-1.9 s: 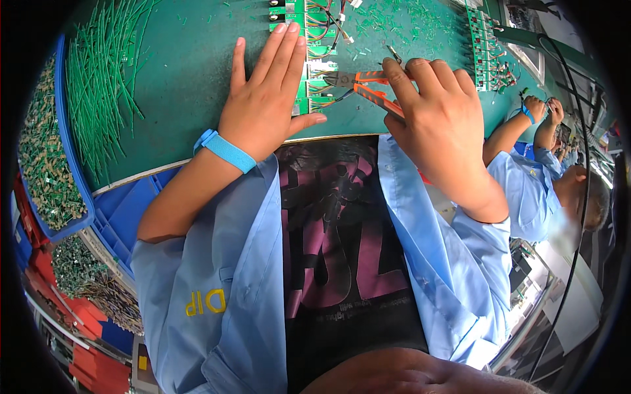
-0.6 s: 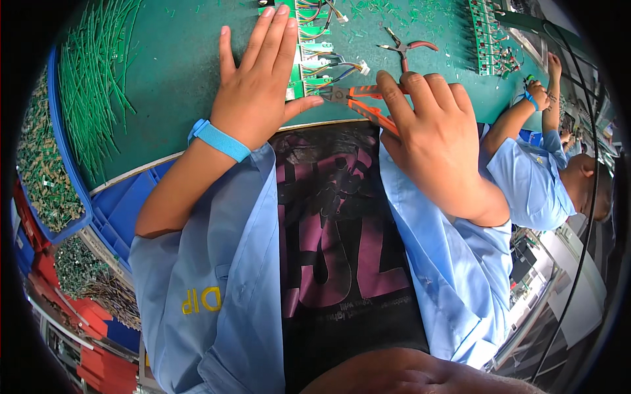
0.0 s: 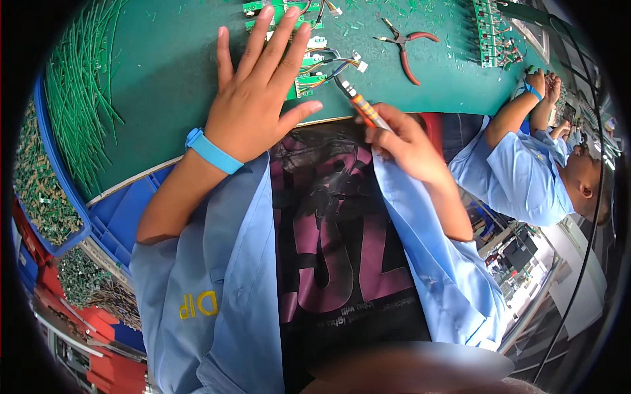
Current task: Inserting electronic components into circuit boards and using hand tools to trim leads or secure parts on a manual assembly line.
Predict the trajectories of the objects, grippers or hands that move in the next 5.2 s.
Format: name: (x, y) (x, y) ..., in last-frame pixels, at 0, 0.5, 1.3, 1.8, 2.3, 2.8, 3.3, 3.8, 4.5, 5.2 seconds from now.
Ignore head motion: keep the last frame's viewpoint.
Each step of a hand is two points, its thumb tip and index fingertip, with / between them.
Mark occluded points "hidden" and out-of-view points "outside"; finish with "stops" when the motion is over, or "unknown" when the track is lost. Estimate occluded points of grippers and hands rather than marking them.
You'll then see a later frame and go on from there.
orange-handled cutters: (361, 104) (352, 114) (350, 108) (351, 105) (350, 105) (354, 89) (355, 90) (355, 93) (353, 78) (353, 55)
left hand: (315, 97)/(306, 24) (318, 96)/(319, 40) (312, 94)/(321, 45) (314, 96)/(319, 45) (315, 94)/(316, 47) (314, 97)/(320, 56) (315, 99)/(322, 59) (314, 99)/(324, 58) (314, 102)/(323, 60) (314, 101)/(321, 55)
right hand: (372, 137)/(358, 124) (353, 147)/(340, 129) (348, 135)/(334, 123) (348, 135)/(333, 116) (346, 135)/(335, 121) (345, 120)/(335, 103) (352, 121)/(340, 104) (352, 119)/(340, 100) (351, 105)/(340, 94) (356, 86)/(341, 73)

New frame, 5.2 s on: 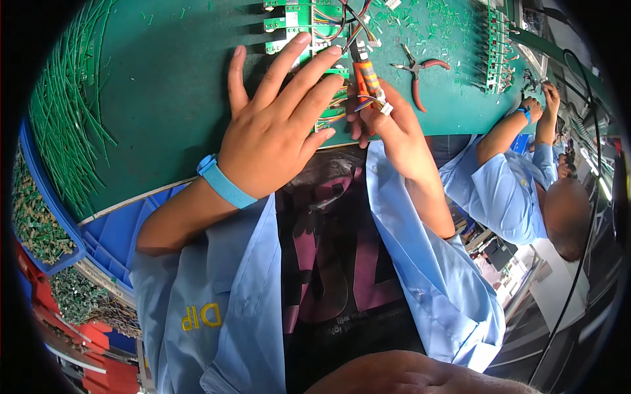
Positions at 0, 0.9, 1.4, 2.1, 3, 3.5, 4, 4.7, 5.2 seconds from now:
orange-handled cutters: (365, 77) (378, 67) (368, 52) outside (459, 69) stops
green circuit board panel with wires: (311, 54) (325, 37) (319, 32) (323, 22) (277, 40) (391, 28) (532, 80) stops
green circuit board panel with wires: (498, 51) (498, 51) (498, 51) (498, 51) (498, 51) (498, 51) (498, 51) (485, 36) (327, 54)
left hand: (323, 126)/(337, 81) (339, 119)/(323, 24) (334, 101)/(310, 16) (326, 45)/outside (247, 100)/(261, 80) (354, 51)/(333, 3) (534, 71)/(526, 59) (524, 2)/outside (247, 334)/(274, 306)
right hand: (365, 113)/(350, 94) (380, 102)/(363, 81) (367, 88)/(349, 72) (378, 32)/(357, 21) (261, 1)/outside (445, 34)/outside (548, 80)/(534, 75) (474, 52)/(507, 40) (377, 52)/(323, 32)

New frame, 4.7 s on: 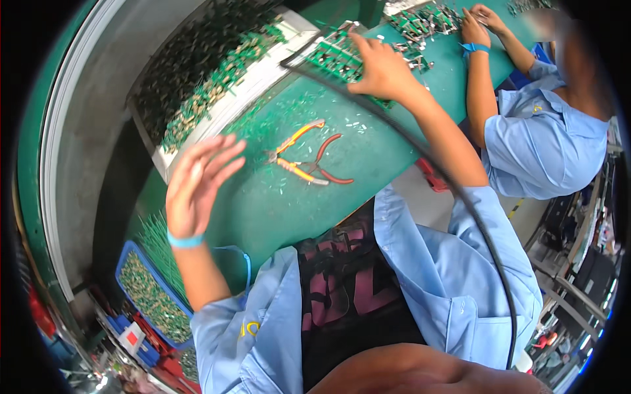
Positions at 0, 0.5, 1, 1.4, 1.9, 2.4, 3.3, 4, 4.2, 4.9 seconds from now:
red-handled pliers: (323, 164) (323, 164) (323, 164) (323, 164) (350, 129) (253, 139) (276, 162) (270, 165) (281, 164) (309, 194)
green circuit board panel with wires: (340, 64) (248, 214) (240, 204) (231, 213) (242, 207) (241, 209) (246, 208) stops
left hand: (198, 167)/(219, 138) (257, 349)/(254, 328) (271, 252)/(245, 231) (251, 203)/(228, 178) (245, 184)/(223, 166) (245, 185)/(230, 169) (240, 179)/(231, 164) (249, 187)/(234, 166) (255, 193)/(234, 167) (268, 208)/(234, 168)
right hand: (354, 82)/(355, 37) (268, 189)/(229, 216) (319, 171)/(280, 132) (342, 179)/(300, 128) (373, 144)/(365, 128) (256, 140)/(271, 138) (272, 158)/(294, 156) (270, 173)/(291, 164) (278, 176)/(299, 169) (301, 201)/(316, 198)

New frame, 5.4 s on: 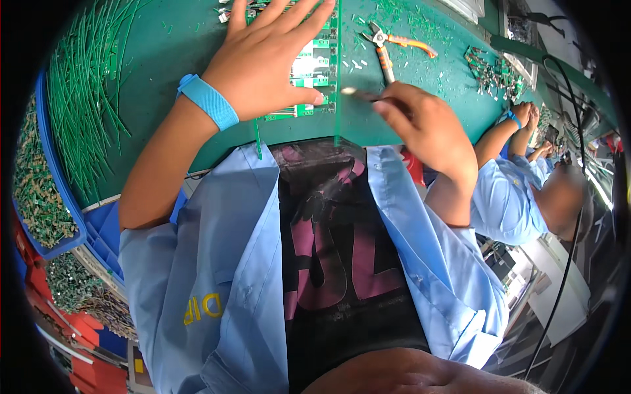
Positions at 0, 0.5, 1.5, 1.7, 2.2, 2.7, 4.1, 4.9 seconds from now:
red-handled pliers: (367, 97) (418, 76) stops
green circuit board panel with wires: (296, 56) (304, 45) (307, 42) (286, 63) (286, 63) (274, 43) stops
thin green board edge strip: hidden (343, 69) (355, 42) (338, 66) (340, 45) (405, 37) (399, 23) (400, 38)
left hand: (319, 91)/(330, 9) (314, 52)/outside (318, 48)/(341, 9) (314, 35)/(341, 15) (309, 31)/(324, 27) outside unknown
right hand: (382, 106)/(391, 103) (329, 99)/(345, 110) (340, 57)/(350, 62) (320, 67)/(326, 71) (337, 55)/(339, 54) (393, 27)/(383, 35) (390, 36)/(371, 32) (388, 50)/(368, 47)

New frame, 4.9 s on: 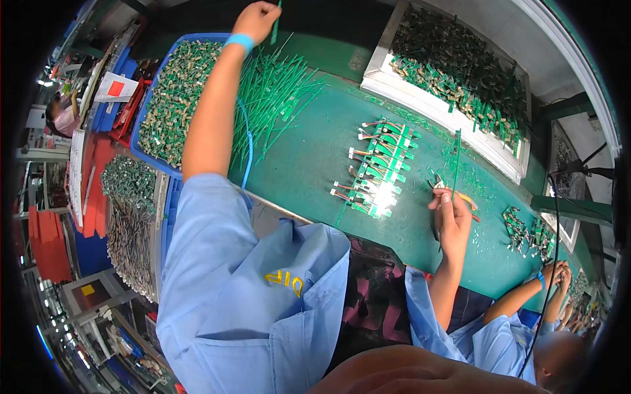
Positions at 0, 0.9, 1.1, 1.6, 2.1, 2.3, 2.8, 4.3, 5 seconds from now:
thin green board edge strip: (455, 187) (422, 203) (451, 221) (419, 236) (280, 134) hidden hidden hidden hidden
short green board strip: (277, 20) (432, 156) (450, 135) hidden hidden hidden hidden hidden hidden
left hand: (272, 17)/(269, 21) (414, 176)/(424, 166) (441, 144)/(450, 133) (200, 193)/(232, 111) (263, 133)/(232, 108) (284, 112)/(239, 86) (279, 107)/(234, 81) (274, 128)/(237, 91) (271, 121)/(231, 89)
right hand: (444, 194)/(433, 190) (419, 216)/(404, 231) (448, 227)/(435, 249) (435, 209)/(417, 217) (292, 148)/(296, 149) (329, 196)/(323, 192) (366, 216)/(359, 208) (374, 220)/(367, 213) (370, 224)/(362, 217)

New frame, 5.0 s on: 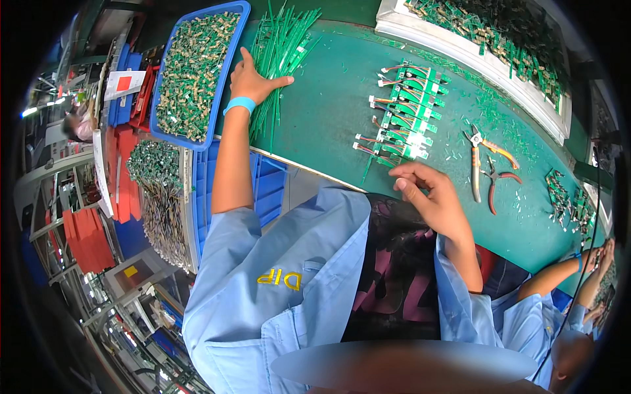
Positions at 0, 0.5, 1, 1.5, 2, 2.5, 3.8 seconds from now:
orange-handled cutters: (483, 154) (483, 154) (483, 154) (483, 154) (486, 150) (469, 110) (477, 136)
green circuit board panel with wires: (406, 116) (406, 116) (406, 116) (406, 116) (406, 116) (411, 120) (419, 118)
left hand: (289, 79)/(242, 54) (281, 73)/(245, 48) (185, 133)/(177, 68) (198, 234)/(214, 139) (170, 157)/(161, 126) (425, 102)/(426, 99) (268, 140)/(266, 138)
right hand: (401, 184)/(393, 176) (426, 180)/(421, 168) (516, 192)/(531, 186) (476, 201)/(510, 156) (493, 175)/(502, 149) (470, 122)/(488, 95) (501, 157)/(494, 118)

